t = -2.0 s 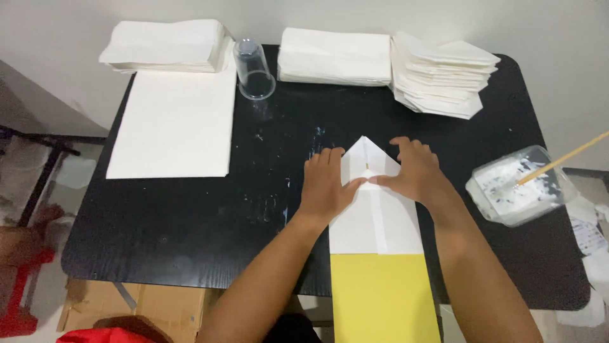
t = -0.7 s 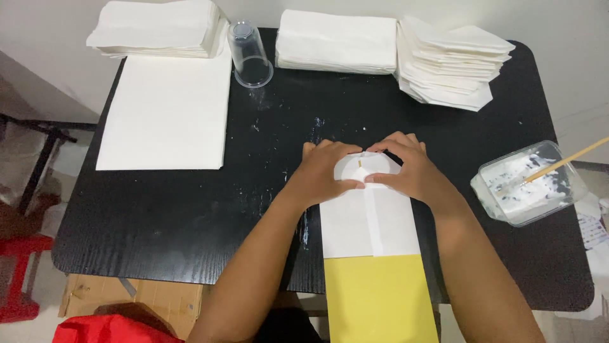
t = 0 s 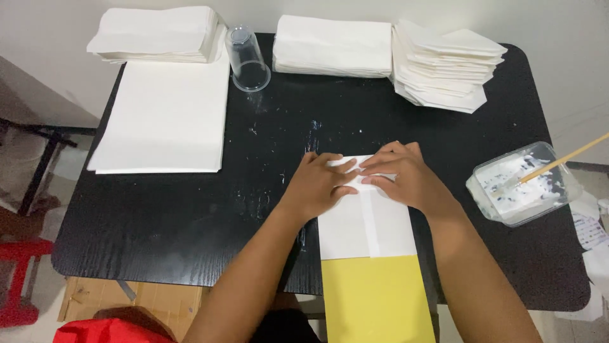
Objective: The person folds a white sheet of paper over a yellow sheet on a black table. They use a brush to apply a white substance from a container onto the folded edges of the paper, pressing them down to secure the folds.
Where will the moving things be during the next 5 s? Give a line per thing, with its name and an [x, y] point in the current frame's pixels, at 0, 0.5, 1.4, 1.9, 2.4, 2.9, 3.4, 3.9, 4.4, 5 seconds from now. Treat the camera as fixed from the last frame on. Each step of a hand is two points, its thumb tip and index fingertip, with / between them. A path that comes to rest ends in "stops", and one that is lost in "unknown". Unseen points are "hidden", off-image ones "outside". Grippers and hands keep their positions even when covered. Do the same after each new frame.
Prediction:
folded white paper bag: [365, 210] [365, 208] [369, 210] [365, 209] [365, 208] [367, 210] [366, 209] [365, 209] [360, 215] [404, 178]
yellow cardboard template: [373, 291] [373, 291] [373, 291] [373, 291] [373, 291] [373, 291] [373, 291] [373, 291] [364, 295] [337, 255]
left hand: [358, 192]/[357, 177] [354, 188]/[344, 168] [358, 198]/[355, 172] [347, 183]/[337, 162] [356, 191]/[349, 174] [351, 192]/[349, 170] [346, 193]/[346, 168] [345, 191]/[343, 176] [344, 168]/[346, 160] [287, 132]/[314, 129]
right hand: [366, 181]/[363, 177] [368, 181]/[360, 176] [366, 182]/[360, 169] [370, 179]/[365, 166] [370, 181]/[365, 171] [366, 182]/[357, 177] [374, 182]/[375, 158] [368, 191]/[363, 172] [365, 179]/[368, 160] [449, 147]/[471, 120]

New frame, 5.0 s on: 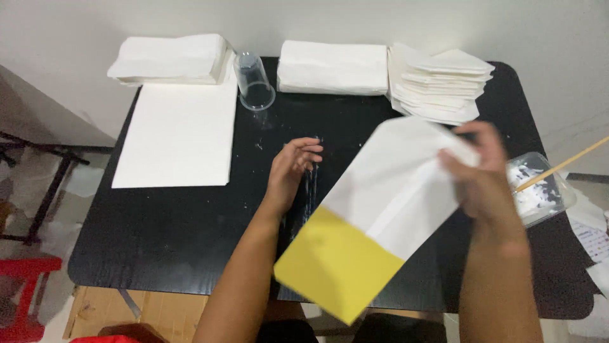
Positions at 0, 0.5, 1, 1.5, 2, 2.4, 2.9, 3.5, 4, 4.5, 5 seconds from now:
folded white paper bag: [400, 186] [448, 129] [440, 133] [552, 114] [606, 72] [488, 47] [476, 63] [437, 60] stops
yellow cardboard template: [339, 259] [337, 159] [327, 158] [352, 146] [327, 94] [308, 78] [336, 83] [446, 150] [416, 223] [397, 226] [382, 257]
left hand: [290, 145]/[315, 142] [303, 157]/[307, 138] [291, 156]/[293, 140] [281, 151]/[283, 136] [250, 133]/[246, 117] [239, 132]/[233, 115] [251, 135]/[248, 116] [331, 177]/[335, 149] [224, 194]/[212, 164] [194, 176]/[202, 157] [188, 151]/[189, 153]
right hand: [441, 156]/[460, 132] [539, 139]/[564, 139] [525, 144]/[526, 150] outside outside [495, 62]/[516, 46] [435, 71]/[463, 58] [461, 188]/[464, 192] [438, 203]/[447, 197] [414, 210]/[445, 196] [322, 179]/[328, 140]

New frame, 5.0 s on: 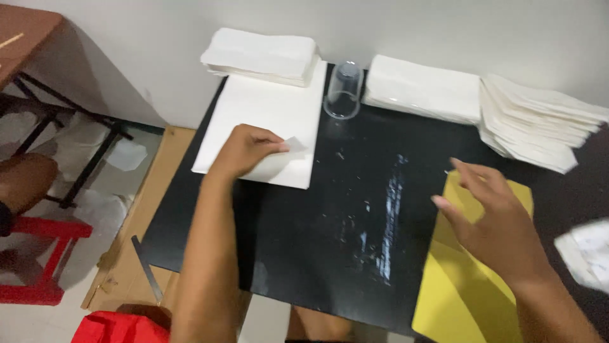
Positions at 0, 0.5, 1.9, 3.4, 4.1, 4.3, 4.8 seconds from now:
yellow cardboard template: [462, 267] [462, 267] [462, 267] [462, 267] [488, 331] outside outside
white paper sheet: [266, 122] [256, 123] [240, 114] [495, 256] [482, 228] [476, 221] [456, 220]
left hand: [287, 150]/[285, 151] [279, 169]/[282, 144] [214, 142]/[231, 116] [443, 256]/[432, 225] [439, 336]/outside outside outside
right hand: [437, 204]/[452, 164] [295, 85]/[273, 66] [298, 144]/[281, 112] [595, 233]/[601, 221] [578, 209]/[590, 200] [569, 204]/[579, 193] [540, 198]/[553, 188]

